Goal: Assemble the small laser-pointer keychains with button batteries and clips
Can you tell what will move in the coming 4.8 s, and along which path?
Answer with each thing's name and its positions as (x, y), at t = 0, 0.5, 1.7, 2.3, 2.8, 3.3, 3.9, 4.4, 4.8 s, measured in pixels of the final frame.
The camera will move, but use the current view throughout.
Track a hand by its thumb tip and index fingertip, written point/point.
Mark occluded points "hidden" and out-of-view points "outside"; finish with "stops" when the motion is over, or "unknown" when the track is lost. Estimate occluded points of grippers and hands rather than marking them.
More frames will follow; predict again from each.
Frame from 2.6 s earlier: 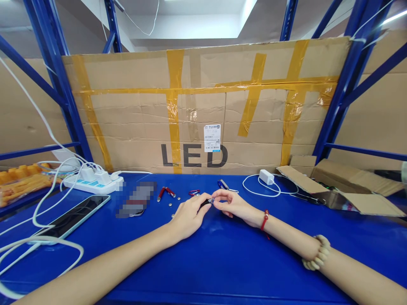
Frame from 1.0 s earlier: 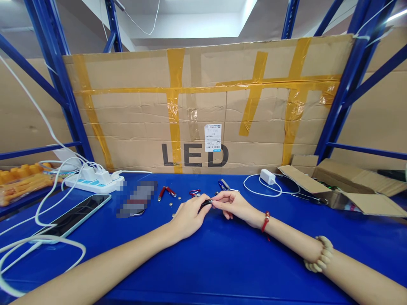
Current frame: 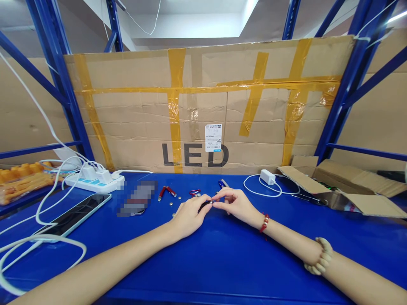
black laser pointer body: (205, 203) (207, 203) (207, 210) (209, 205) (209, 204) (210, 207) (212, 215) (211, 214) (209, 214)
small silver end cap: (212, 202) (213, 203) (215, 210) (215, 205) (215, 205) (214, 205) (218, 214) stops
left hand: (211, 204)/(215, 205) (211, 205)/(216, 206) (210, 211)/(209, 214) (211, 208)/(220, 204) (209, 206)/(216, 203) (209, 208)/(217, 209) (212, 216)/(218, 220) (212, 216)/(213, 220) (211, 214)/(210, 218)
right hand: (212, 204)/(212, 200) (214, 206)/(211, 205) (214, 212)/(221, 214) (214, 204)/(220, 212) (211, 203)/(220, 209) (216, 208)/(212, 205) (217, 214)/(220, 218) (213, 216)/(220, 220) (212, 215)/(223, 218)

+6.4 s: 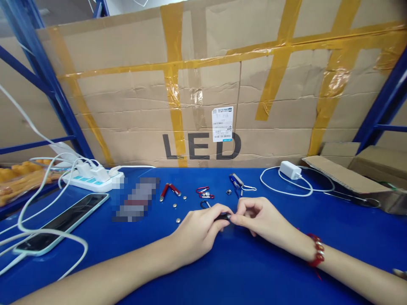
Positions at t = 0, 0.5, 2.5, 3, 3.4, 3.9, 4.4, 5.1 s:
left hand: (224, 220)/(233, 217) (224, 219)/(230, 211) (227, 230)/(228, 220) (223, 230)/(227, 218) (224, 226)/(227, 219) (221, 223)/(223, 228) (223, 221)/(223, 227) (225, 222)/(229, 222)
right hand: (227, 218)/(240, 224) (234, 218)/(230, 212) unknown

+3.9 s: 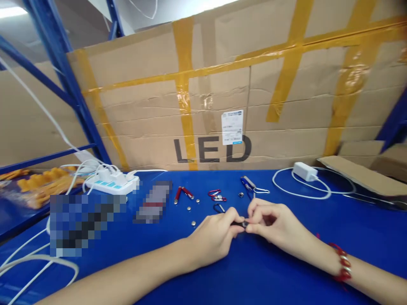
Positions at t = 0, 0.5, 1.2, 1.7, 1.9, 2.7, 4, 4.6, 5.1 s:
black laser pointer body: (238, 224) (239, 223) (237, 221) (239, 221) (241, 221) (238, 213) (243, 224) (245, 224) (242, 221)
small silver end cap: (245, 225) hidden hidden (245, 220) (246, 220) (244, 213) (251, 224) (250, 221) (248, 218)
left hand: (238, 226)/(241, 231) (241, 224)/(241, 230) (243, 225)/(246, 225) (243, 225)/(249, 217) (244, 225)/(256, 218) (237, 217)/(244, 222) (242, 227)/(251, 230) (245, 228)/(258, 222) (243, 227)/(257, 213)
right hand: (242, 225)/(258, 234) (242, 224)/(258, 233) (240, 221)/(252, 229) (243, 217)/(255, 230) (244, 215)/(259, 230) (245, 216)/(244, 213) (249, 230)/(265, 233) (250, 224)/(263, 232) (248, 217)/(259, 227)

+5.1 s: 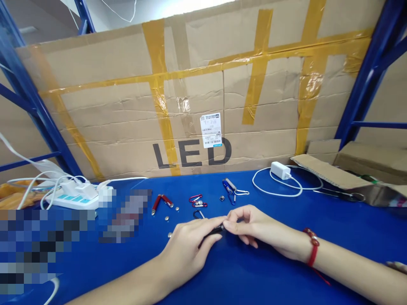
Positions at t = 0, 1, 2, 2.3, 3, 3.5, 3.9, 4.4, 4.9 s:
small silver end cap: (223, 225) (220, 225) (221, 221) (222, 224) (221, 222) (222, 223) (221, 224) (226, 233) (226, 236)
left hand: (218, 235)/(231, 219) (216, 233)/(222, 224) (215, 229)/(223, 225) (216, 231)/(225, 226) (216, 230)/(226, 219) (214, 229)/(226, 220) (213, 228)/(226, 221) (216, 233)/(228, 233) (217, 236)/(226, 238)
right hand: (221, 225)/(234, 234) (220, 224)/(232, 234) (221, 225)/(223, 225) (223, 229)/(228, 231) (223, 226)/(225, 230) (225, 223)/(223, 231) (225, 223)/(223, 231) (230, 228)/(229, 239) (233, 230)/(233, 244)

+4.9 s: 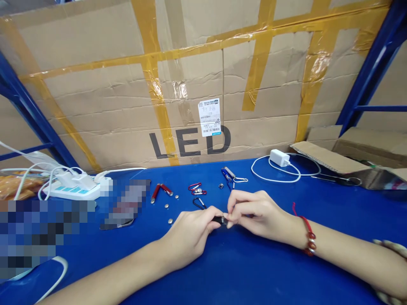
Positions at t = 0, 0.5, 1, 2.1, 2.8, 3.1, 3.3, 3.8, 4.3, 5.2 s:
black laser pointer body: (219, 219) (219, 220) (217, 218) (219, 216) (215, 210) (216, 212) (217, 213) (215, 212) (219, 217) (219, 221)
small silver end cap: (225, 220) (225, 221) (224, 216) (225, 215) (221, 209) (222, 211) (223, 211) (220, 211) (224, 218) (225, 222)
left hand: (216, 221)/(225, 222) (216, 221)/(224, 223) (216, 220)/(219, 221) (218, 219)/(227, 216) (214, 213)/(223, 213) (215, 216)/(223, 219) (215, 216)/(223, 221) (215, 215)/(223, 213) (215, 217)/(225, 221) (218, 223)/(225, 227)
right hand: (231, 215)/(232, 227) (229, 220)/(234, 227) (223, 218)/(234, 224) (222, 219)/(231, 221) (227, 212)/(220, 206) (227, 215)/(223, 208) (227, 216)/(224, 210) (227, 214)/(226, 214) (222, 222)/(235, 223) (227, 223)/(232, 229)

